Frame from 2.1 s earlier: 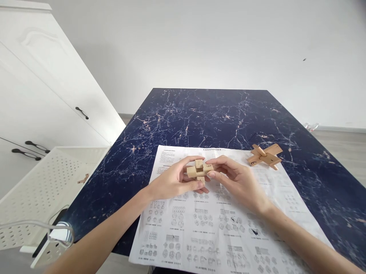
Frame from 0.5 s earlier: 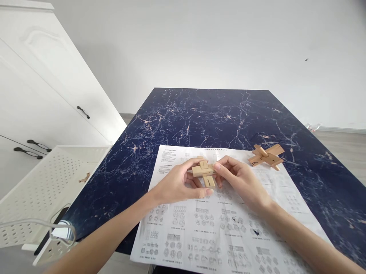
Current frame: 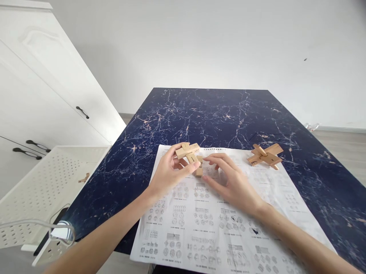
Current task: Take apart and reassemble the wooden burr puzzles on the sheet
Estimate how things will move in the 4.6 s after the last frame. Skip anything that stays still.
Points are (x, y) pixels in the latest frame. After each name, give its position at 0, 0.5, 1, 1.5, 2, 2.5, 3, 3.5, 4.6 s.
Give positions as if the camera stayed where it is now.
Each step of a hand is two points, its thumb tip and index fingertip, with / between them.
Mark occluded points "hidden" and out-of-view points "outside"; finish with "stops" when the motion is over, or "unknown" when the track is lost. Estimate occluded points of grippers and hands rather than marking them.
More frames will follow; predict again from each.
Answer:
pale chunky wooden burr puzzle: (188, 153) (190, 154) (191, 154) (193, 156) (197, 160) (201, 166) (203, 170) (205, 180) (204, 177)
pale notched wooden block: (200, 169) (203, 173) (209, 169) (218, 168) (210, 168) (213, 171) (213, 178) (212, 183) (206, 176)
left hand: (201, 164)/(193, 147) (203, 165)/(195, 148) (203, 167)/(195, 147) (206, 171)/(197, 148) (207, 177)/(200, 150) (209, 186)/(205, 154) (210, 194)/(208, 160) (206, 201)/(213, 168) (211, 202)/(213, 166)
right hand: (204, 175)/(202, 162) (201, 182)/(201, 176) (205, 180)/(205, 157) (211, 165)/(211, 165) (212, 163)/(203, 167) (215, 173)/(207, 161) (211, 185)/(207, 164) (210, 188)/(207, 170) (212, 172)/(223, 190)

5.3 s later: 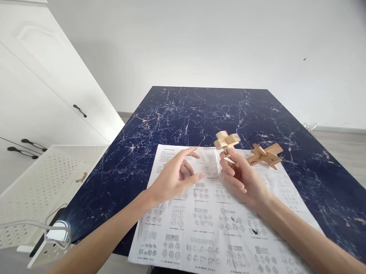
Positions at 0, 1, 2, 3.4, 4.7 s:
pale chunky wooden burr puzzle: (226, 142) (237, 146) stops
left hand: (204, 176)/(201, 149) (189, 154)/(188, 152) (173, 141)/(174, 143) stops
right hand: (230, 148)/(222, 162) (217, 157)/(229, 174) (236, 152)/(245, 173) (244, 144)/(246, 169) (271, 148)/(268, 174)

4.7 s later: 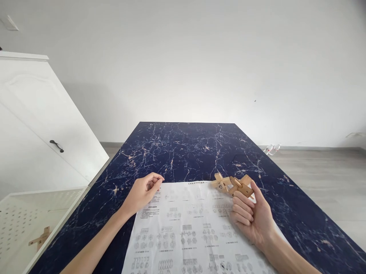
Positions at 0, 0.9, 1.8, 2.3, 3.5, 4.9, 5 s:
flat slotted wooden puzzle slat marked 1: (241, 186) (229, 192) (174, 227) (174, 221) (184, 211) (181, 210) (180, 211)
flat notched wooden puzzle slat: hidden hidden (174, 210) (173, 205) (176, 219) stops
flat slotted wooden puzzle slat marked 2: hidden hidden (188, 212) (185, 207) (172, 204) (176, 207) (175, 207)
left hand: (164, 180)/(165, 183) (164, 183)/(165, 186) (162, 269)/(192, 201) (171, 261)/(186, 198) (185, 240)/(185, 198) (181, 231)/(184, 199) (181, 231)/(185, 198)
right hand: (249, 182)/(252, 208) (224, 208)/(237, 227) (183, 249)/(193, 246) (181, 226)/(188, 249) (179, 225)/(186, 237) (185, 201)/(194, 223) (184, 203)/(194, 225)

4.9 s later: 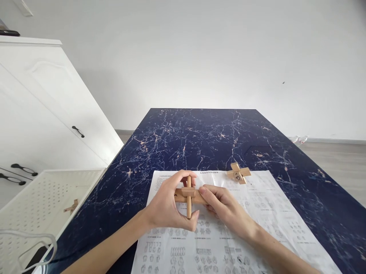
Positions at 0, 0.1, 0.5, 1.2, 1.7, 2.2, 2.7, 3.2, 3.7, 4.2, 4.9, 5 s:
flat notched wooden puzzle slat: (189, 202) (188, 203) (189, 203) (191, 202) (193, 201) (197, 196) (196, 196) (195, 197) (197, 199) stops
flat slotted wooden puzzle slat marked 2: (188, 192) (187, 192) (188, 194) (192, 193) (192, 190) (196, 186) (197, 184) (197, 186) (197, 189) (198, 191) (201, 189) (201, 189)
left hand: (193, 215)/(197, 184) (193, 216)/(197, 184) (201, 220)/(201, 175) (199, 215)/(201, 177) (207, 224)/(202, 174) (199, 210)/(200, 172) (196, 197)/(202, 175) (203, 218)/(199, 176) (204, 220)/(200, 174) (206, 223)/(201, 175) (206, 219)/(209, 187) (206, 219)/(208, 189)
right hand: (198, 187)/(207, 209) (197, 189)/(207, 211) (197, 189)/(208, 208) (199, 186)/(205, 206) (199, 184)/(206, 203) (200, 182)/(201, 199) (200, 182)/(207, 199) (200, 184)/(207, 202) (200, 183)/(204, 201) (201, 185)/(203, 190) (203, 181)/(204, 187) (203, 181)/(204, 187)

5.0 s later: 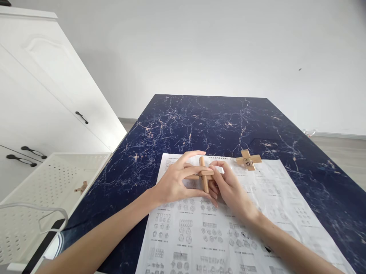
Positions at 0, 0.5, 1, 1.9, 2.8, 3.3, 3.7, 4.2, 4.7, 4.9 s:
flat slotted wooden puzzle slat marked 1: (198, 177) (196, 172) (202, 182) (210, 166) (200, 162) (207, 156) (203, 160) (194, 175) (209, 159) (205, 166)
flat notched wooden puzzle slat: (205, 180) (201, 178) (197, 170) (204, 158) (205, 159) (212, 159) (208, 162) (197, 176) (182, 164) (179, 163)
flat slotted wooden puzzle slat marked 2: (207, 172) (202, 169) (207, 183) (205, 183) (209, 177) (178, 146) (170, 158) (170, 158) (170, 158) hidden
left hand: (211, 199)/(214, 172) (209, 198)/(212, 172) (209, 197)/(220, 180) (205, 182)/(210, 181) (205, 185)/(209, 178) (176, 146)/(178, 153) (174, 149)/(178, 145) (204, 198)/(202, 154) (189, 181)/(190, 146) (183, 177)/(188, 145)
right hand: (210, 164)/(210, 170) (208, 168)/(205, 170) (206, 169)/(206, 169) (213, 162)/(208, 171) (216, 160)/(210, 174) (221, 157)/(219, 171) (219, 158)/(215, 172) (206, 168)/(205, 183) (221, 156)/(222, 171) (217, 157)/(212, 165)

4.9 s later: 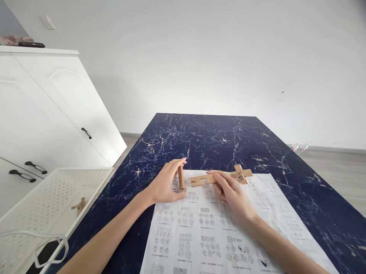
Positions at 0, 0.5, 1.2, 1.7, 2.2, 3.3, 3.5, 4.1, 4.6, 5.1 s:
pale chunky wooden burr puzzle: (241, 174) (241, 174) (241, 174) (237, 170) (223, 186) (201, 186) (198, 186) (198, 196) (196, 189) (191, 196)
flat slotted wooden puzzle slat marked 1: (204, 180) (193, 180) (190, 179) (188, 180) (192, 180) hidden hidden (179, 177) stops
flat notched wooden puzzle slat: (181, 177) (186, 192) (180, 187) (180, 186) hidden hidden hidden (188, 178) hidden hidden
flat slotted wooden puzzle slat marked 2: hidden hidden hidden hidden (162, 177) (170, 173) stops
left hand: (184, 191)/(189, 160) (187, 183)/(194, 168) (183, 187)/(195, 179) (187, 185)/(192, 178) (197, 190)/(199, 177) (205, 198)/(202, 174) (205, 202)/(204, 181) (200, 199)/(202, 197) (198, 191)/(205, 182) (206, 198)/(205, 180)
right hand: (214, 172)/(210, 179) (201, 188)/(195, 179) (212, 181)/(207, 178) (234, 166)/(231, 162) (215, 182)/(212, 173) (207, 187)/(204, 186) (205, 190)/(202, 189) (205, 200)/(199, 198) (204, 196)/(200, 190) (200, 197)/(195, 190)

